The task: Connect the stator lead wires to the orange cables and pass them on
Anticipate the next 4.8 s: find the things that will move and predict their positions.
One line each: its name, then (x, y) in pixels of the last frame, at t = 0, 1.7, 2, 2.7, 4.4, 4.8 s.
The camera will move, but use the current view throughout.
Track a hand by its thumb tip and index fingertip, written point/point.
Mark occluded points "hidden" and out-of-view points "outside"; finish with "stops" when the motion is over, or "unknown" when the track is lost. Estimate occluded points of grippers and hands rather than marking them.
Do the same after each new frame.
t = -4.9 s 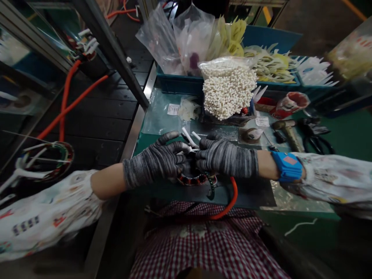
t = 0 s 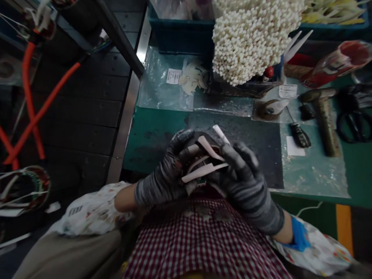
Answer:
wound stator with orange cable: (202, 164) (225, 163) (206, 140) (201, 133) (203, 134) (204, 136)
left hand: (202, 178)/(209, 141) (217, 175)/(230, 139) (207, 154)/(207, 113) (193, 160)/(206, 151) (212, 153)/(208, 151) (213, 154)/(210, 150)
right hand: (213, 174)/(214, 158) (226, 171)/(220, 162) unknown

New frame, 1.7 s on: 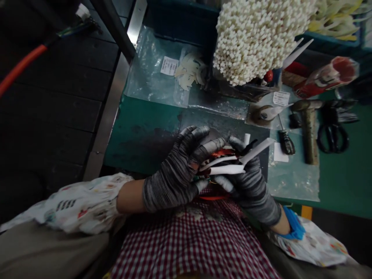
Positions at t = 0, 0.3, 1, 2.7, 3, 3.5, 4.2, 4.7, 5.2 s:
wound stator with orange cable: (216, 165) (199, 141) (195, 132) (196, 134) (196, 136) (193, 136) (195, 135) (194, 134) (190, 137)
white cable tie: hidden hidden hidden (213, 168) (210, 164) (206, 157) (203, 146) (206, 142) (216, 148)
left hand: (208, 177)/(224, 142) (199, 155)/(202, 111) (184, 161)/(197, 151) (203, 154)/(200, 152) (204, 155)/(202, 151) (205, 154)/(202, 151) (202, 157)/(201, 151) (201, 158)/(204, 155) (176, 145)/(186, 150)

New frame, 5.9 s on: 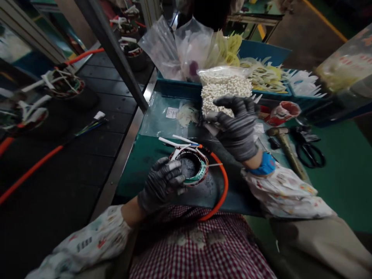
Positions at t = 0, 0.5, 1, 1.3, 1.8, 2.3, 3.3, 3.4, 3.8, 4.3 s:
small white glue bottle: (249, 139) (249, 139) (249, 139) (249, 139) (249, 139) (249, 139) (248, 138) (248, 136) (208, 181) (214, 206)
white cable tie: (214, 165) (215, 149) (216, 149) (215, 149) (217, 148) (217, 150) (210, 148) (210, 148) (212, 154) hidden
white cable tie: hidden (208, 179) (204, 192) (195, 160) (198, 181) (196, 177) (191, 185) (191, 185) (184, 185) hidden
left hand: (187, 183)/(186, 179) (195, 180)/(190, 175) (194, 183)/(192, 176) stops
right hand: (203, 120)/(204, 118) (237, 170)/(245, 171) (226, 214)/(209, 207) (196, 183)/(194, 175) (195, 168)/(189, 166) (195, 188)/(189, 185) (246, 138)/(254, 136) (247, 136)/(252, 135) (209, 187)/(206, 177) (207, 209)/(202, 196)

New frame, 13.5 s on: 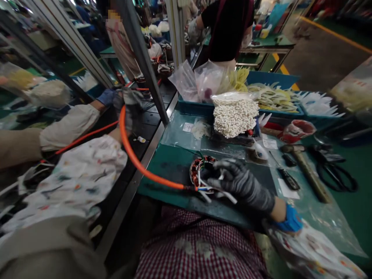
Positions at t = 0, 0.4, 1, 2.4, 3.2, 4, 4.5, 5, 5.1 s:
wound stator with orange cable: (205, 174) (218, 173) (213, 172) (200, 173) (210, 171) (200, 170) (201, 168) (201, 172) (199, 171)
right hand: (214, 182)/(207, 176) (247, 177)/(246, 165) (233, 182)/(233, 163) (209, 178)/(201, 182) (238, 197)/(230, 193) (244, 164)/(227, 169) (221, 180)/(219, 178) (243, 169)/(231, 166) (244, 166)/(232, 167)

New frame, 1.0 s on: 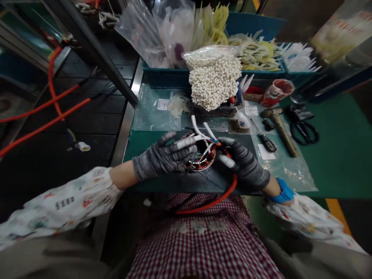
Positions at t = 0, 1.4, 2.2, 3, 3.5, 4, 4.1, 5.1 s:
wound stator with orange cable: (198, 152) (184, 156) (193, 154) (182, 154) (182, 154) (184, 157) (182, 155) (180, 153)
left hand: (183, 163)/(193, 161) (175, 166)/(177, 161) unknown
right hand: (218, 158)/(217, 139) (195, 159)/(187, 164) (224, 176)/(216, 174) (228, 141)/(211, 148) (205, 163)/(203, 160) (228, 145)/(215, 143) (229, 142)/(217, 145) (173, 168)/(170, 160)

